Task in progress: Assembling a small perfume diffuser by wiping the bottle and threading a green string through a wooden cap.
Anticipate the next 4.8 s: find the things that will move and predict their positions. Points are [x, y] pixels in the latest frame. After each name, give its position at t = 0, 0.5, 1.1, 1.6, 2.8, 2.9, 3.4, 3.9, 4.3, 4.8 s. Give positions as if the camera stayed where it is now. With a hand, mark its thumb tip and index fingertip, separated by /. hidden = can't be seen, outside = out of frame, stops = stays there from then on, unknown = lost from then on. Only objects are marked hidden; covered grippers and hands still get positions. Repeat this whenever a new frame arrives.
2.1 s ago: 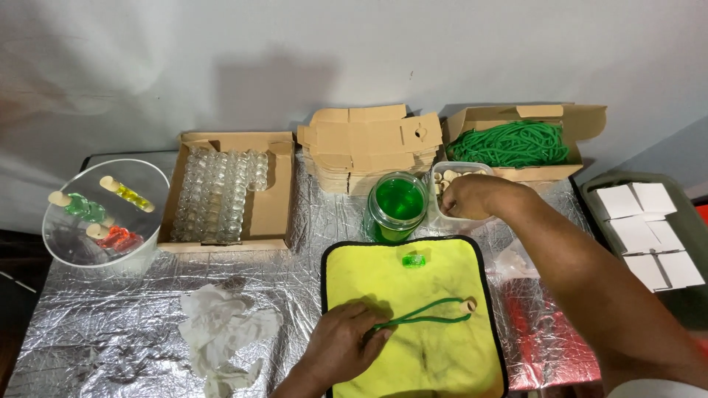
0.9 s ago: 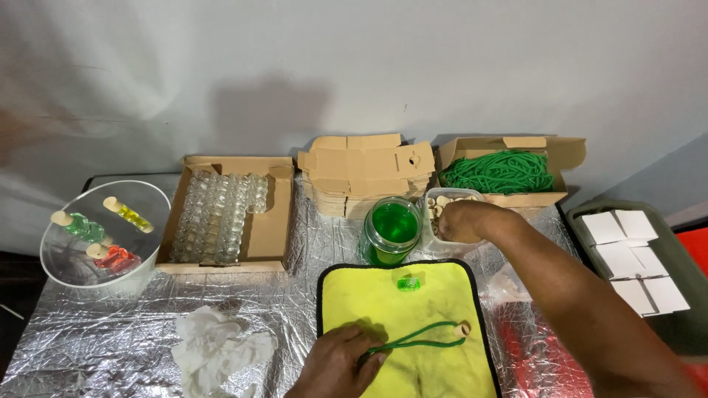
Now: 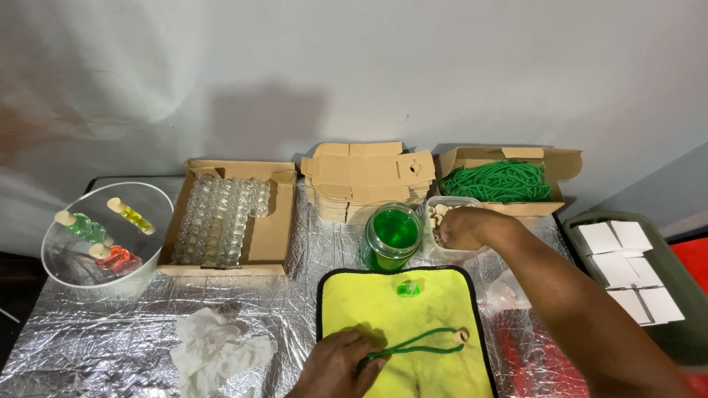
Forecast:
right hand: [450, 244]/[448, 249] [455, 229]/[453, 230] [441, 214]/[439, 211] [445, 211]/[444, 206] [462, 242]/[455, 251] [460, 243]/[456, 253] [459, 245]/[455, 253] [458, 248]/[458, 248] [471, 249]/[466, 250] [463, 246]/[459, 243]

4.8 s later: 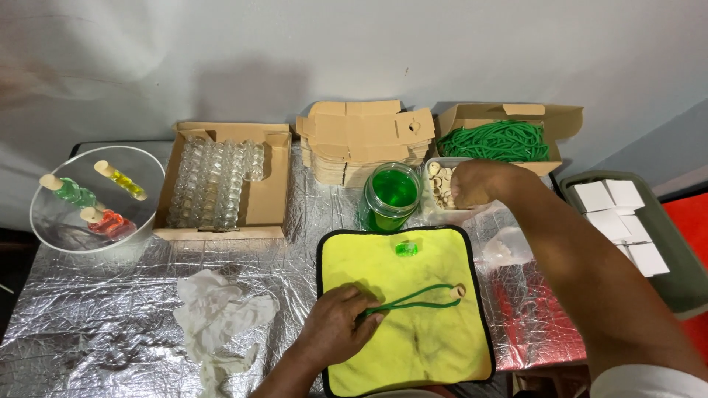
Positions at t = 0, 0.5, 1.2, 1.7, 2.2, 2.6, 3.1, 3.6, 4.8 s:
right hand: [461, 203]/[457, 202] [449, 205]/[445, 208] [458, 203]/[460, 208] [456, 201]/[458, 206] [455, 202]/[457, 205] [449, 207]/[465, 200] [469, 159]/[471, 161] [459, 166]/[459, 162] [426, 223]/[457, 213]

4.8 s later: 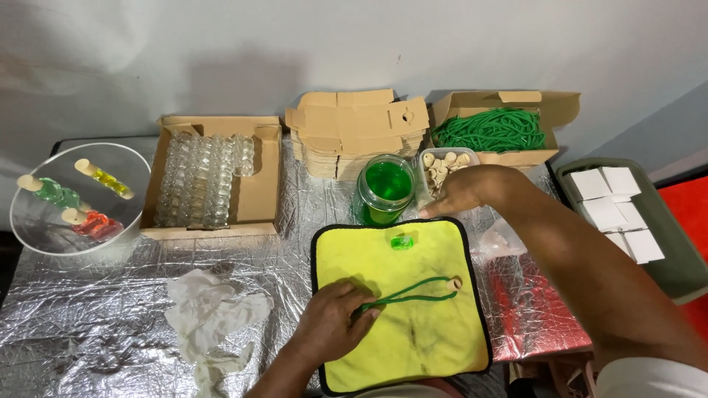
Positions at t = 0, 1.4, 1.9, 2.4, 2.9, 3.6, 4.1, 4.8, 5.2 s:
green string with wooden cap: [414, 292] [414, 291] [415, 291] [416, 290] [416, 290] [417, 290] [416, 291] [417, 292] [452, 281]
right hand: [421, 216]/[452, 204] [441, 226]/[439, 200] [437, 226]/[435, 197] [435, 224]/[444, 209] [430, 213]/[452, 197] [434, 210]/[445, 205] [435, 214]/[445, 204] [428, 226]/[426, 221] [369, 294]/[372, 299]

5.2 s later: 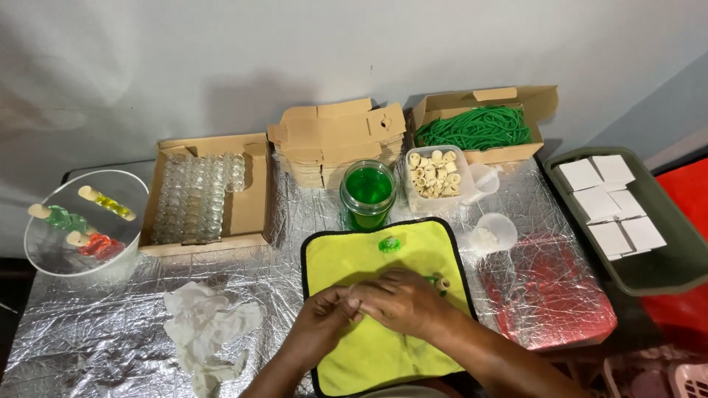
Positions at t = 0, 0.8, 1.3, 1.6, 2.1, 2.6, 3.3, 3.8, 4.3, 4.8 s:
green string with wooden cap: [434, 280] [425, 277] [399, 253] [435, 264] [438, 244] [429, 225] [423, 208] [420, 202] [421, 202] [426, 224]
small wooden bead: hidden hidden hidden hidden [434, 206] [409, 186] [418, 193] stops
left hand: [359, 302]/[367, 301] [341, 298]/[346, 305] [358, 279]/[363, 280] [434, 234]/[439, 229] [437, 207]/[443, 197] [406, 187]/[418, 180] [413, 195]/[424, 182] [413, 199]/[423, 185] stops
right hand: [353, 297]/[356, 301] [359, 314]/[361, 308] [399, 262]/[397, 264] [432, 233]/[426, 229] [429, 208]/[427, 200] [432, 203]/[426, 206] [425, 200]/[419, 210] [422, 202]/[418, 212] [424, 204]/[422, 214] [430, 199]/[423, 210]

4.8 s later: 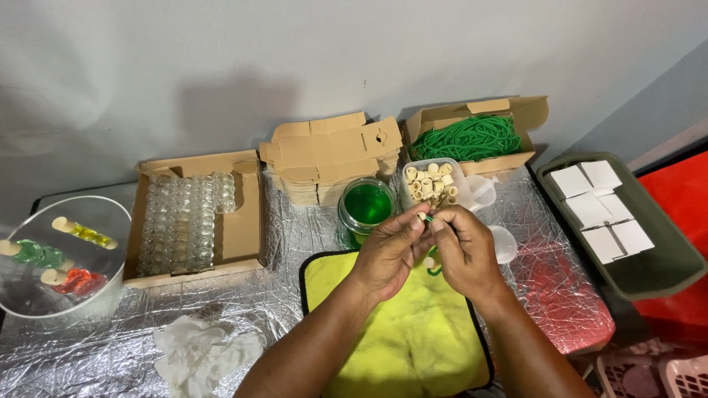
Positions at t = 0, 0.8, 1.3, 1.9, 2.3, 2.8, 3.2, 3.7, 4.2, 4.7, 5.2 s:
green string with wooden cap: [433, 249] [435, 263] [433, 262] [426, 257] [418, 255] [430, 255] [436, 240] [438, 236] [433, 230] [430, 220] [428, 219]
small wooden bead: [423, 216] [425, 218] [425, 222] hidden hidden hidden [434, 203] [438, 204] [433, 204] [431, 206] [430, 209]
left hand: [418, 221]/[426, 204] [422, 223]/[421, 200] [421, 218]/[425, 208] [415, 218]/[418, 219] [405, 212]/[412, 226] [424, 218]/[428, 225] [432, 188]/[435, 208] [434, 176]/[443, 189] [431, 163]/[440, 180] [419, 149]/[424, 162] [411, 147]/[419, 159]
right hand: [435, 223]/[428, 234] [433, 221]/[425, 226] [428, 227]/[423, 231] [427, 217]/[414, 227] [418, 223]/[413, 230] [425, 222]/[423, 231] [438, 204]/[429, 209] [446, 197]/[431, 202] [440, 198]/[426, 203] [439, 202]/[424, 207] [437, 205]/[422, 209]

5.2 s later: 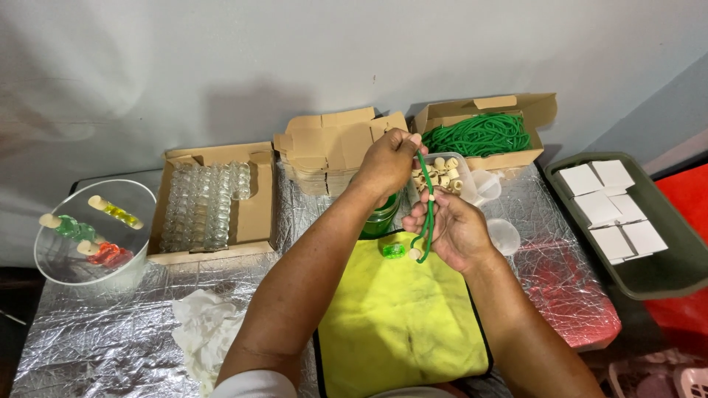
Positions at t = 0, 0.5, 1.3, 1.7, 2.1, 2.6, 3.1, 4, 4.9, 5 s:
green string with wooden cap: [429, 207] [428, 200] [427, 198] [424, 197] [421, 196] [445, 216] [451, 218] [453, 207] [448, 200] [447, 200]
small wooden bead: [431, 198] [430, 204] [431, 212] [431, 215] [430, 218] [445, 212] [451, 208] [455, 201] [451, 203] [450, 203]
left hand: [414, 137]/[422, 149] [400, 130]/[411, 139] [391, 120]/[400, 128] [384, 115]/[394, 124] [379, 113]/[387, 120] [411, 134]/[413, 110] [449, 195]/[450, 198] [448, 177]/[443, 183] [435, 162]/[432, 174] [433, 161]/[429, 172]
right hand: [439, 194]/[424, 198] [438, 201]/[423, 207] [439, 207]/[424, 214] [439, 210]/[424, 218] [438, 212]/[423, 221] [453, 206]/[439, 214] [460, 201]/[445, 211] [463, 195]/[446, 203] stops

